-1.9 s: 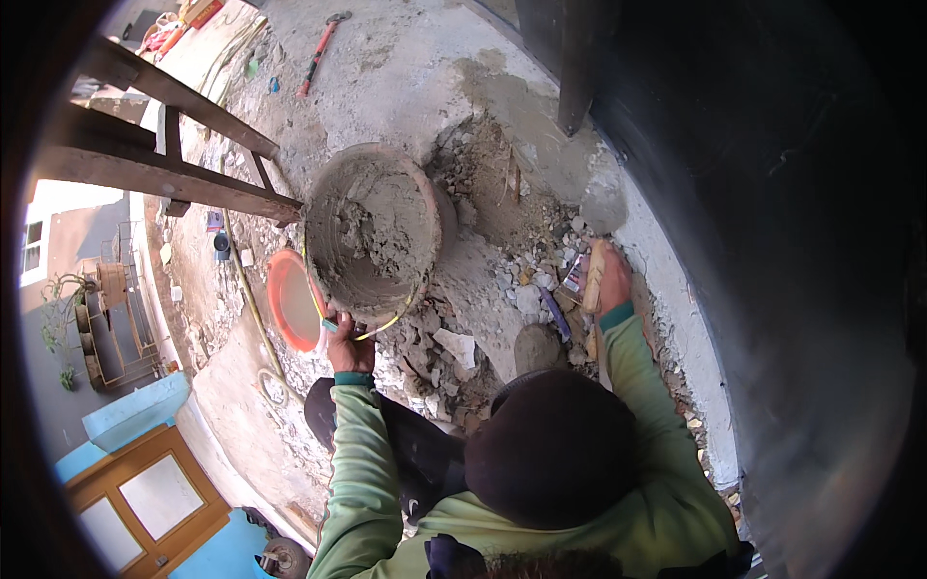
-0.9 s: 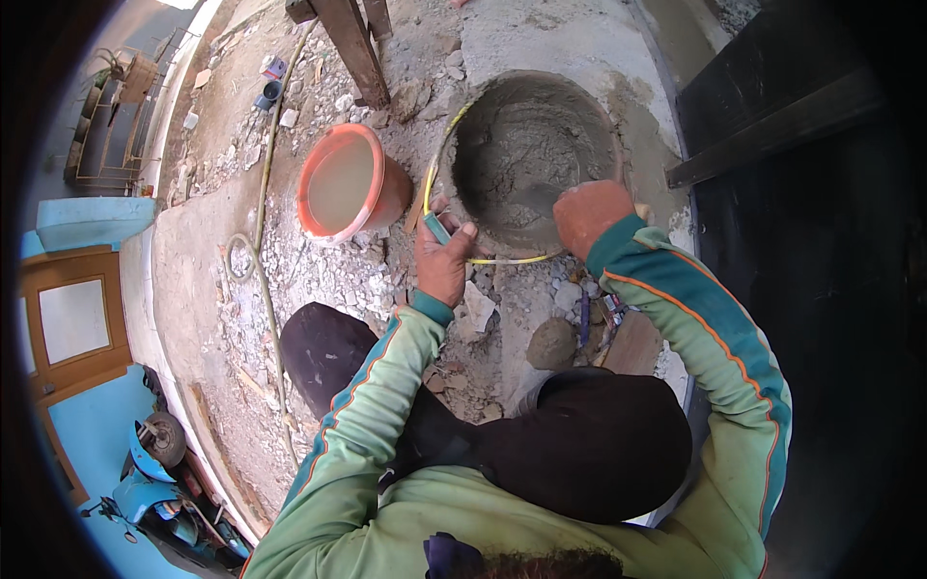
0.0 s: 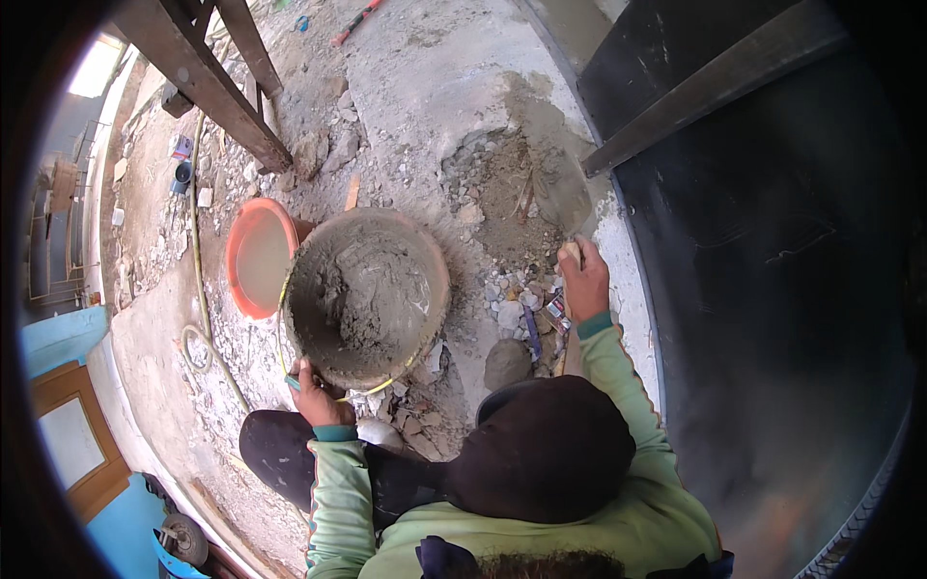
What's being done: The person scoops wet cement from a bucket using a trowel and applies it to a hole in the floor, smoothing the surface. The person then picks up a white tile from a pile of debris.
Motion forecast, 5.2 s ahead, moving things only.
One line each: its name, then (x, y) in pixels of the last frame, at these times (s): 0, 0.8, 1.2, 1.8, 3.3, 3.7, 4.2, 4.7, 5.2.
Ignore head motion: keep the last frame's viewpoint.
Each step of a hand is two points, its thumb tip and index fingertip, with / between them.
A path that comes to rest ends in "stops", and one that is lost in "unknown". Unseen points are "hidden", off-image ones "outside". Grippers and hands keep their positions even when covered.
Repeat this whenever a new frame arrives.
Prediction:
metal trowel with wooden handle: (569, 239) (578, 220) (573, 288) (500, 154) (527, 140) (525, 126) stops
left hand: (305, 362)/(303, 357) (290, 355)/(305, 345) (289, 355)/(303, 344) (289, 364)/(304, 348) (285, 343)/(296, 333) (283, 330)/(294, 319) (287, 332)/(292, 328) (286, 328)/(291, 325) (286, 324)/(291, 317)
right hand: (568, 254)/(575, 238) (583, 221)/(578, 233) (580, 290)/(565, 294) (499, 146)/(485, 147) (535, 132)/(515, 132) (540, 119)/(513, 113) stops

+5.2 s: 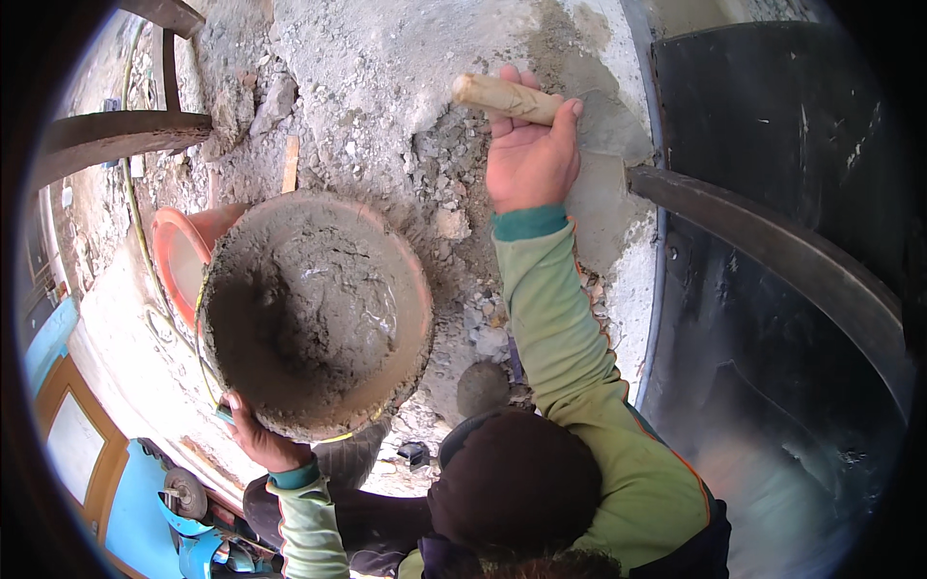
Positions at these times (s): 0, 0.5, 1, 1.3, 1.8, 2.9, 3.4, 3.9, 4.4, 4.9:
cement bucket with yellow handle: (316, 314) (315, 314) (312, 310) (309, 310) (309, 309) (306, 313) (303, 311) (299, 303) (302, 304) (287, 292)
metal trowel with wooden handle: (561, 111) (558, 133) (557, 146) (571, 155) (505, 123) (562, 322) (535, 266) (564, 239) (405, 366) (359, 368)
long wooden plastering float: (587, 461) (587, 461) (587, 461) (587, 461) (587, 461) (587, 461) (587, 461) (587, 461) (587, 461) (566, 410)
left hand: (234, 399)/(237, 378) (232, 398)/(236, 374) (228, 395)/(236, 369) (227, 393)/(236, 367) (225, 390)/(234, 363) (229, 386)/(239, 374) (230, 381)/(238, 367) (227, 379)/(238, 361) (231, 382)/(238, 368) (220, 378)/(235, 358)
right hand: (582, 106)/(543, 87) (564, 119)/(531, 114) (564, 135)/(534, 130) (567, 143)/(537, 139) (512, 115)/(490, 123) (569, 311)/(552, 312) (529, 244)/(512, 249) (567, 213)/(549, 220) (428, 358)/(432, 344) (544, 432)/(569, 422)

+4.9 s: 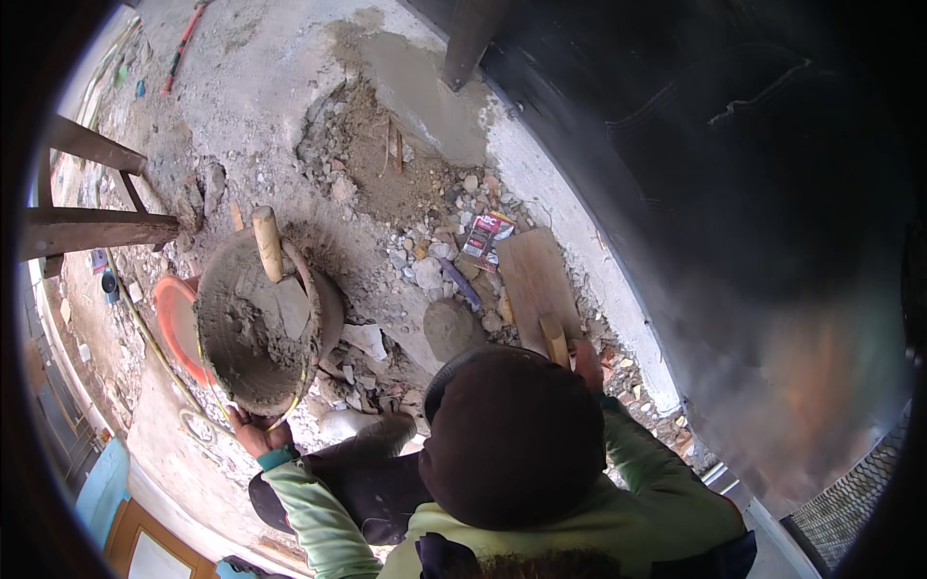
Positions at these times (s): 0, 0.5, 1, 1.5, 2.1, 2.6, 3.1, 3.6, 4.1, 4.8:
long wooden plastering float: (547, 318) (473, 224) (424, 129) (507, 200) (491, 209) (392, 185) (369, 204) (358, 201) (358, 196) (421, 163)
right hand: (552, 362)/(574, 341) (503, 247)/(517, 212) (434, 133)/(451, 117) (534, 233)/(547, 204) (522, 248)/(531, 210) (391, 157)/(418, 129) (373, 175)/(403, 152) (361, 180)/(391, 152) (364, 163)/(393, 136) (419, 139)/(435, 106)

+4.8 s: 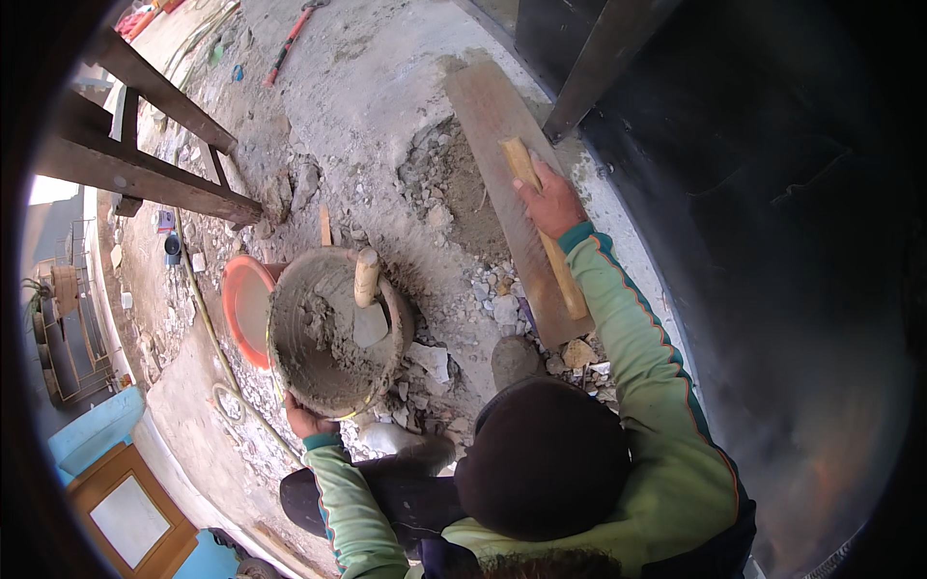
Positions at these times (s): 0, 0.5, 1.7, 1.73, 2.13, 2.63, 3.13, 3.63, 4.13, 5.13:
cement bucket with yellow handle: (336, 331) (337, 328) (337, 341) (338, 341) (338, 340) (338, 340) (349, 335) (358, 352) (342, 413) (339, 419)
long wooden plastering float: (527, 206) (577, 244) (616, 279) (619, 283) (609, 271) (623, 332) (580, 304) (475, 207) (447, 218) (399, 199)
left hand: (287, 390)/(300, 374) (281, 394)/(292, 390) (264, 384)/(259, 385) (260, 382)/(258, 385) (236, 374)/(236, 374) (261, 365)/(283, 370) (278, 376)/(288, 384) (320, 418)/(315, 412) (307, 465)/(296, 458) (299, 457)/(302, 453)
right hand: (519, 182)/(535, 153) (591, 265)/(601, 236) (631, 305)/(639, 283) (633, 308)/(641, 286) (626, 296)/(633, 278) (637, 362)/(642, 350) (596, 336)/(605, 312) (476, 170)/(498, 139) (456, 196)/(493, 162) (413, 178)/(462, 157)

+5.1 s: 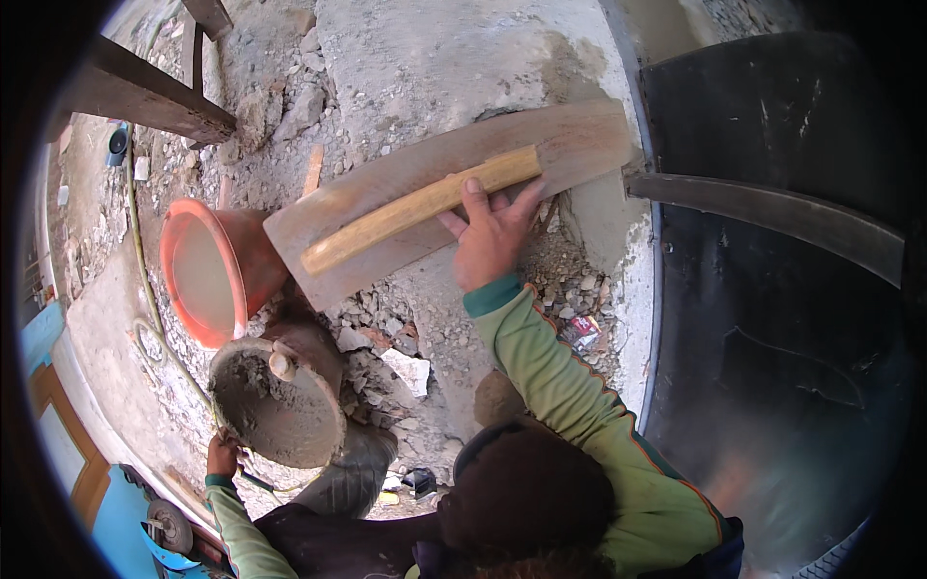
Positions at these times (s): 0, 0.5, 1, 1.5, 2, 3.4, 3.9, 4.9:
cement bucket with yellow handle: (277, 397) (274, 398) (271, 395) (271, 387) (269, 378) (273, 386) (271, 382) outside
long wooden plastering float: (442, 195) (463, 180) (448, 187) (460, 207) (549, 243) (571, 454) (524, 495) (519, 496)
left hand: (233, 440)/(237, 435) (230, 443)/(235, 436) (229, 439)/(234, 432) (229, 435)/(231, 427) (226, 431)/(225, 416) (231, 427)/(232, 420) (216, 461)/(229, 470) outside
right hand: (478, 181)/(535, 171) (505, 164)/(550, 161) (467, 176)/(525, 151) (478, 195)/(524, 168) (568, 203)/(581, 173) (558, 474)/(566, 472) (491, 512)/(506, 510) (511, 552)/(530, 532)

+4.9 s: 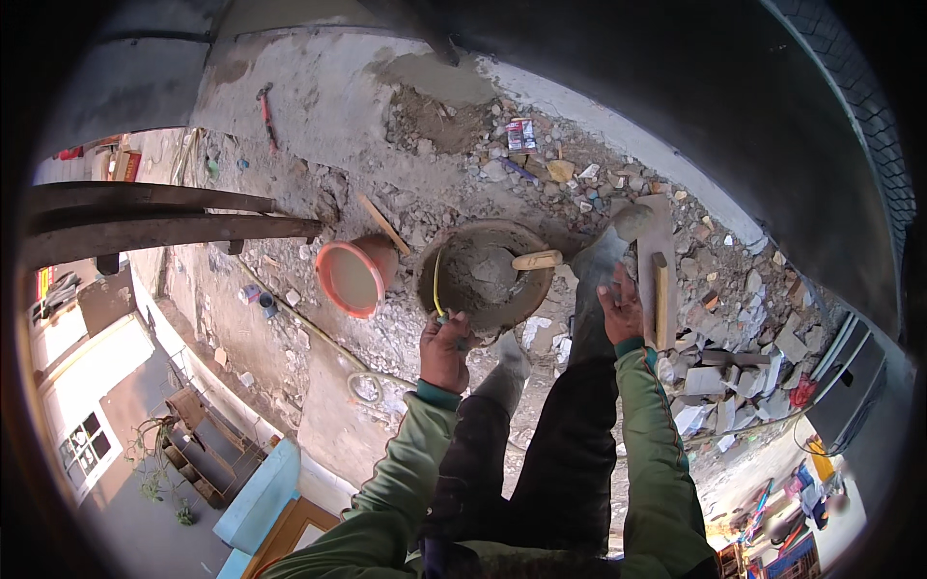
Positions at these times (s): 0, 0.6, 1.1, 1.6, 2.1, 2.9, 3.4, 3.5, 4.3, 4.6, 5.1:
cement bucket with yellow handle: (485, 276) (536, 222) stops
metal trowel with wooden handle: (514, 265) (542, 229) (564, 232) (562, 247) stops
left hand: (459, 312)/(453, 317) (476, 245)/(475, 247) (487, 400)/(474, 388) (457, 464)/(456, 446) (418, 458)/(413, 445) (402, 423)/(402, 414) (429, 394)/(426, 374) (457, 410)/(452, 384) (499, 463)/(507, 442) (494, 479)/(503, 454) (468, 483)/(470, 461)
right hand: (605, 290)/(620, 270) (557, 248)/(568, 245) (569, 248)/(577, 244) (562, 315)/(572, 284) (615, 448)/(595, 440) (629, 473)/(629, 458) (605, 465)/(607, 457) (593, 480)/(594, 473) (505, 505)/(504, 501) stops

